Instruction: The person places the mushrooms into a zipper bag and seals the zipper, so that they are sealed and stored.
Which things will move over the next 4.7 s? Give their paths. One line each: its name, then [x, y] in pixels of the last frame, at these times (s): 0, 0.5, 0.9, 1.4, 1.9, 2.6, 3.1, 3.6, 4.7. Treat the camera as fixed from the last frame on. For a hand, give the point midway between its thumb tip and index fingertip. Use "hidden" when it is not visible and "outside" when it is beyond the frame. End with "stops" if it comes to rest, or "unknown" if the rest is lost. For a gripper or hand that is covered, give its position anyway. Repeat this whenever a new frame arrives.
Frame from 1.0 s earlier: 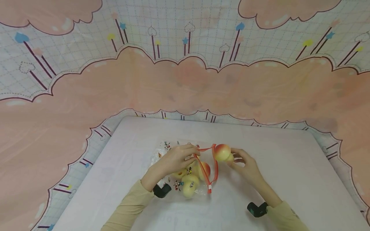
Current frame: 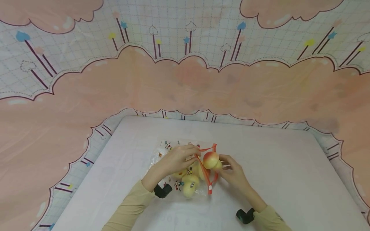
yellow toy mushroom with reddish cap: [212, 162] [208, 160] [205, 158] [202, 159] stops
left hand: [195, 158] [197, 158] [198, 158] [198, 157] [199, 157] [199, 157] [198, 156] [200, 157] [208, 157]
right hand: [212, 163] [206, 163] [203, 162] [200, 162] [199, 161] [209, 165] [217, 162] [217, 161] [219, 169]

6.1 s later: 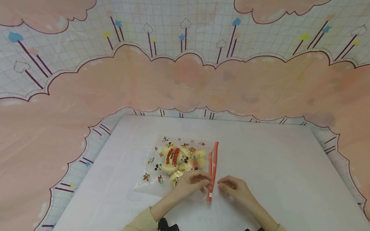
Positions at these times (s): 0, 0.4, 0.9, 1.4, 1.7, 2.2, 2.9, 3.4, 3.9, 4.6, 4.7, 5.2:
left hand: [207, 181] [211, 197] [211, 215] [205, 205] [208, 202] [210, 198] stops
right hand: [215, 184] [211, 191] [209, 195] [208, 197] [207, 197] [208, 193] [209, 189] stops

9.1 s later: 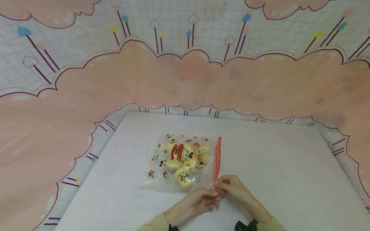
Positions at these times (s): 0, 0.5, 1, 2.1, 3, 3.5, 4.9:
right hand: [211, 186] [212, 184] [212, 181] [212, 176] [211, 173] [211, 171] [212, 164]

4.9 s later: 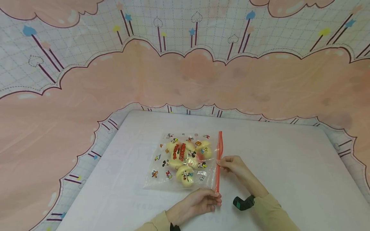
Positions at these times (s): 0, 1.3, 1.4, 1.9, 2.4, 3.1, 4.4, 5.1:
right hand: [214, 164] [215, 159] [214, 159] [214, 156] [214, 154] [214, 152] [214, 149] [214, 147]

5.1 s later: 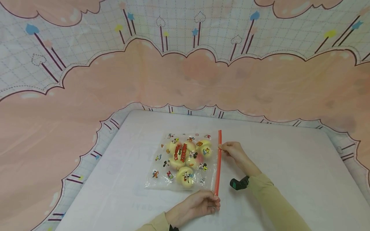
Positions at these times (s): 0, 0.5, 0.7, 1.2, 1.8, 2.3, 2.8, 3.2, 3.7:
right hand: [215, 147] [215, 146] [215, 145] [215, 143] [216, 140] [216, 137] [216, 135] stops

